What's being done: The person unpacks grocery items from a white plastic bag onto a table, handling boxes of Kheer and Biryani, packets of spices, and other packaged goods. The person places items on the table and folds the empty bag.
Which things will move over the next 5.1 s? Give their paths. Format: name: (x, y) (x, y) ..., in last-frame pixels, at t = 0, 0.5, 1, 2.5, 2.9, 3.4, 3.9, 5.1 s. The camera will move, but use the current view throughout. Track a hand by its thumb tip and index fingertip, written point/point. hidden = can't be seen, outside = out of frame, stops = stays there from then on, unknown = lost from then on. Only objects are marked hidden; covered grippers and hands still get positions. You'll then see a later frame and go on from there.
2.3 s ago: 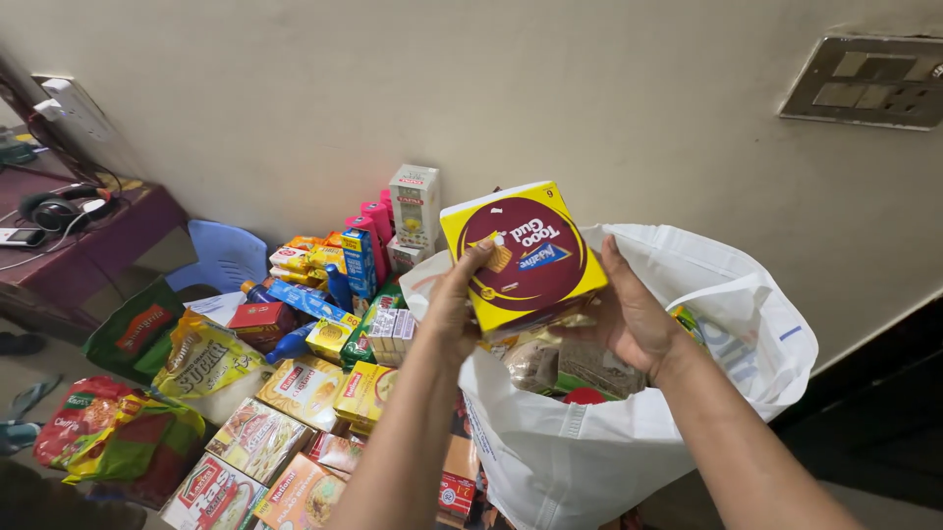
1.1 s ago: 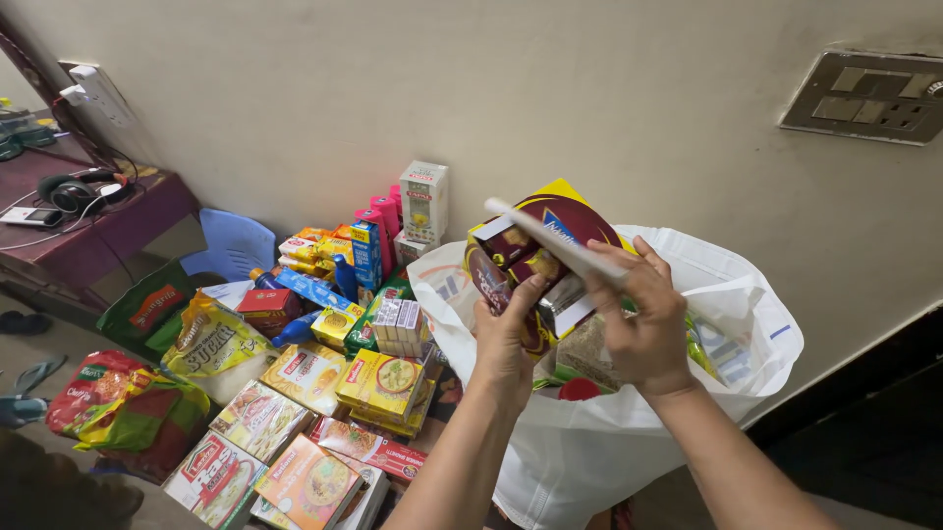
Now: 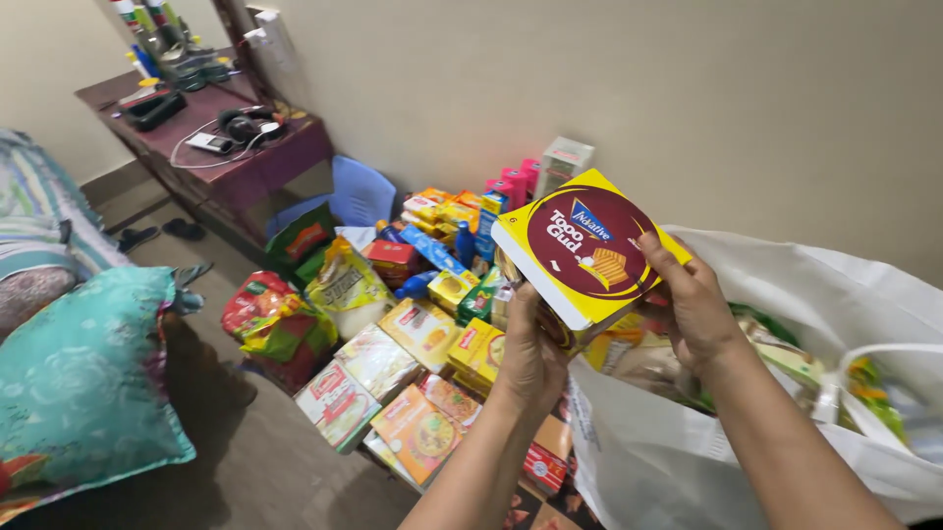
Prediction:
yellow and maroon Tooo Gud biscuit box: (586, 258) (405, 326) (398, 323) (408, 316) stops
dark bottle with red cap: (735, 415) (735, 415) (735, 415) (754, 428) (742, 441) (723, 425) stops
clear spice packet with white label: hidden hidden hidden hidden hidden (677, 374) (729, 350) (725, 285)
left hand: (532, 276)/(556, 286) (391, 309)/(392, 330) (396, 315)/(397, 338) (720, 440)/(751, 409) (714, 465)/(741, 418) (676, 397)/(692, 376) (718, 331)/(720, 324) (715, 292)/(703, 288)
right hand: (651, 239)/(648, 232) (533, 219)/(525, 214) (594, 207)/(582, 205) (856, 308)/(830, 305) (808, 355)/(788, 351) (781, 454)/(774, 440) (752, 399)/(779, 344) (793, 302)/(786, 285)

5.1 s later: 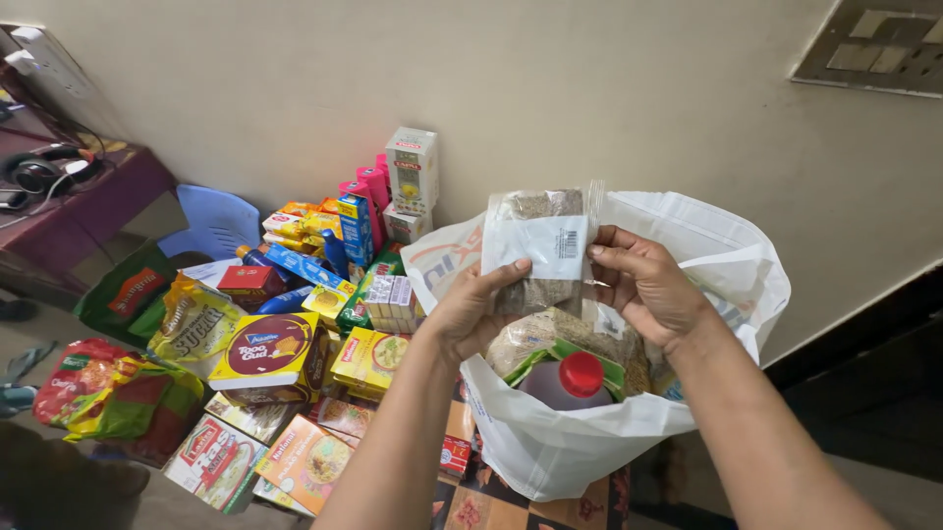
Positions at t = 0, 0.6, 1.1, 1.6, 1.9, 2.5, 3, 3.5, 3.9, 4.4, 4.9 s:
clear spice packet with white label: (538, 250) (498, 221) (458, 216) (452, 228) (452, 208) (473, 224) (506, 260) (497, 270) (459, 243) (438, 246) (443, 268)
green-edged packet of seeds: (597, 339) (597, 339) (597, 339) (597, 339) (597, 339) (597, 339) (597, 339) (597, 339) (597, 339) (609, 296) (569, 283)
left hand: (526, 259)/(523, 257) (457, 218)/(458, 231) (385, 176)/(470, 203) (444, 262)/(459, 242) (428, 250)/(461, 221) (444, 245)/(468, 218) (486, 302)/(492, 286) (467, 225)/(481, 247) (434, 193)/(449, 213) (395, 211)/(413, 221) (397, 242)/(407, 246)
right hand: (592, 253)/(587, 238) (570, 211)/(551, 215) (473, 234)/(450, 212) (501, 221)/(499, 229) (539, 209)/(523, 214) (546, 205)/(530, 219) (552, 266)/(539, 272) (561, 250)/(551, 271) (570, 342)/(600, 312) (584, 324)/(623, 293) (612, 290)/(596, 250)

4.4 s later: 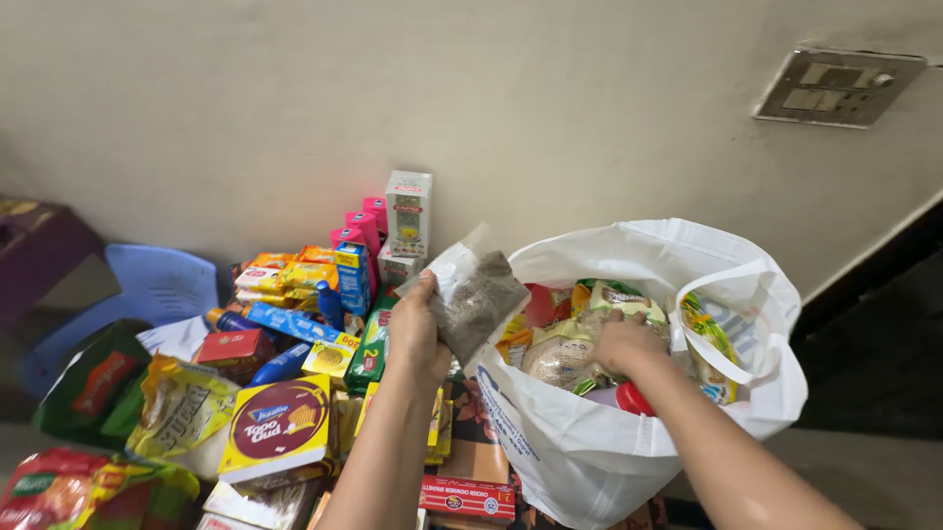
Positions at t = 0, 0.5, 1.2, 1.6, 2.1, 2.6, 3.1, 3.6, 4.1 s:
clear spice packet with white label: (474, 297) (470, 316) (462, 356) (429, 399) (353, 388) (378, 390) (352, 383) (234, 396) (270, 342)
green-edged packet of seeds: (619, 321) (623, 322) (572, 325) (527, 388) (507, 413) (456, 371) (345, 462) (66, 445) (128, 352)
left hand: (428, 267)/(442, 274) (423, 296)/(429, 298) (432, 268)/(460, 287) (401, 307)/(408, 330) (334, 362)/(323, 371) (452, 432)/(466, 420) (318, 372)/(313, 393) (219, 382)/(208, 387) (246, 318)/(250, 339)
right hand: (592, 349)/(621, 314) (643, 320)/(614, 281) (579, 285)/(549, 275) (506, 315)/(495, 334) (451, 365)/(449, 340) (412, 368)/(413, 364) (377, 367)/(373, 371) (237, 386)/(267, 391) (270, 352)/(288, 346)

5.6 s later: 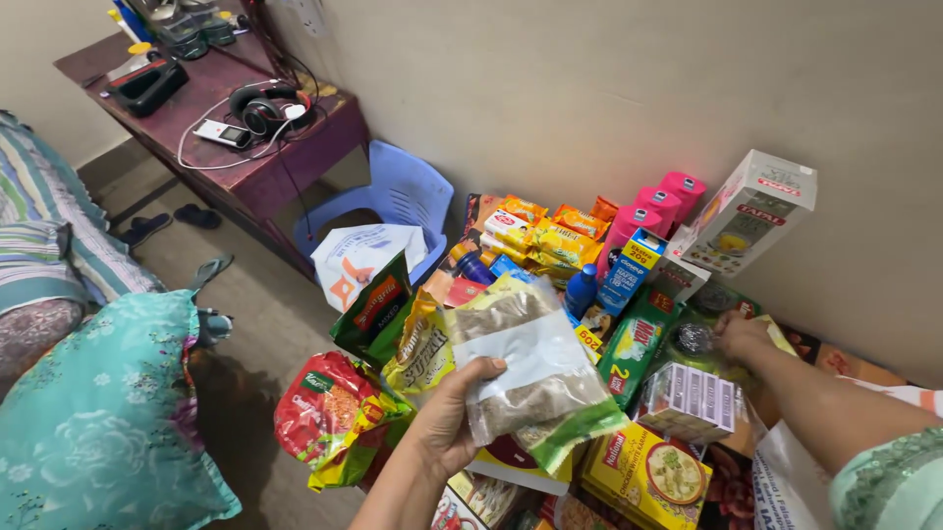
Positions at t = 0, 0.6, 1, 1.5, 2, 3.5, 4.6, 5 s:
clear spice packet with white label: (523, 361) (575, 373) (565, 370) (563, 376) (431, 332) (377, 198) (376, 189) (364, 201)
green-edged packet of seeds: (545, 400) (605, 416) (611, 433) (593, 425) (460, 374) (400, 232) (401, 224) (398, 233)
small round green and red tin: hidden (611, 327) (592, 349) (555, 361) (424, 319) (383, 205) stops
small orange, black and white matchbox: hidden hidden hidden hidden hidden (415, 121) (370, 152) (362, 164)
red biscuit box: (464, 294) (464, 294) (464, 294) (464, 294) (464, 294) (464, 294) (482, 295) (479, 139)
left hand: (495, 367)/(508, 364) (551, 359)/(569, 359) (568, 339)/(587, 361) (548, 359)/(546, 355) (404, 311)/(425, 313) (367, 197)/(389, 209) (364, 186)/(387, 194) (362, 191)/(392, 198)
right hand: (714, 341)/(721, 331) (602, 347)/(600, 312) (588, 381)/(585, 331) (603, 334)/(609, 309) (551, 279)/(551, 289) (440, 180)/(449, 139) (490, 307)/(500, 271) (486, 148)/(531, 99)

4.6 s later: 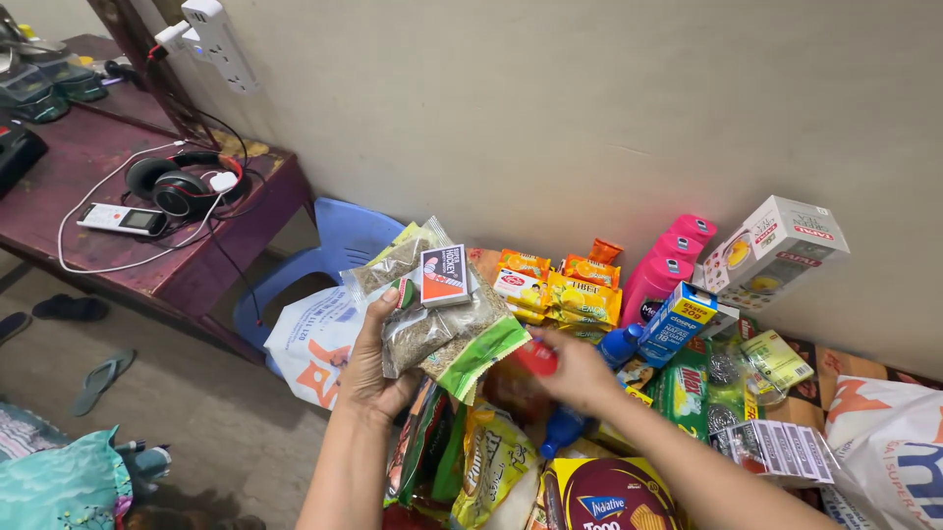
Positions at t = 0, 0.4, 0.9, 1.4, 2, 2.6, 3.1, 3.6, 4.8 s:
clear spice packet with white label: (427, 302) (431, 329) outside outside outside outside outside hidden hidden
green-edged packet of seeds: (464, 339) (478, 361) outside outside outside outside outside hidden hidden
small round green and red tin: (404, 293) (416, 306) (303, 419) outside outside outside hidden hidden hidden
small orange, black and white matchbox: (443, 274) (454, 300) (292, 516) outside outside outside outside hidden hidden
red biscuit box: (523, 375) (557, 231) (334, 377) outside outside outside outside outside hidden
left hand: (392, 289)/(412, 288) (401, 303)/(426, 298) (273, 457)/(316, 403) outside outside outside outside (212, 433)/(294, 386) (515, 335)/(500, 339)
right hand: (533, 385)/(529, 339) (552, 236)/(593, 175) (362, 380)/(335, 287) outside outside outside outside (547, 456)/(534, 417) (565, 346)/(563, 327)

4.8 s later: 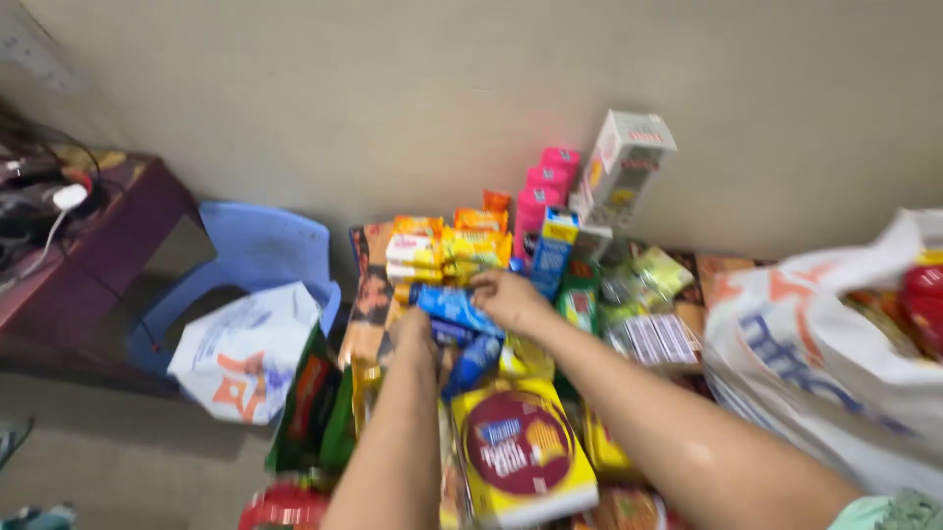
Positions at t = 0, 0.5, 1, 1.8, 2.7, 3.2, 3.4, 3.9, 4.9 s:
blue toothpaste box: (460, 309) (432, 290) (517, 292) stops
dark blue bottle with gold cap: (449, 336) (446, 341) (449, 346) (463, 313) stops
dark blue bottle with gold cap: hidden hidden (437, 317) (426, 310) (484, 300) (526, 288) hidden hidden hidden
red tea packet: (921, 302) (921, 302) (921, 302) (921, 302) (921, 302) (921, 302) (921, 302) outside outside
left hand: (427, 308)/(417, 318) (415, 322)/(397, 324) (437, 313)/(386, 335) (403, 298)/(382, 318) (493, 293)/(477, 282) (649, 168)/(627, 168) (814, 177)/(789, 183) outside outside/(934, 269)
right hand: (472, 306)/(470, 289) (449, 320)/(438, 282) (534, 307)/(508, 267) (512, 296)/(505, 264) (718, 193)/(683, 188) (833, 160)/(792, 153) (916, 159)/(872, 150) outside outside

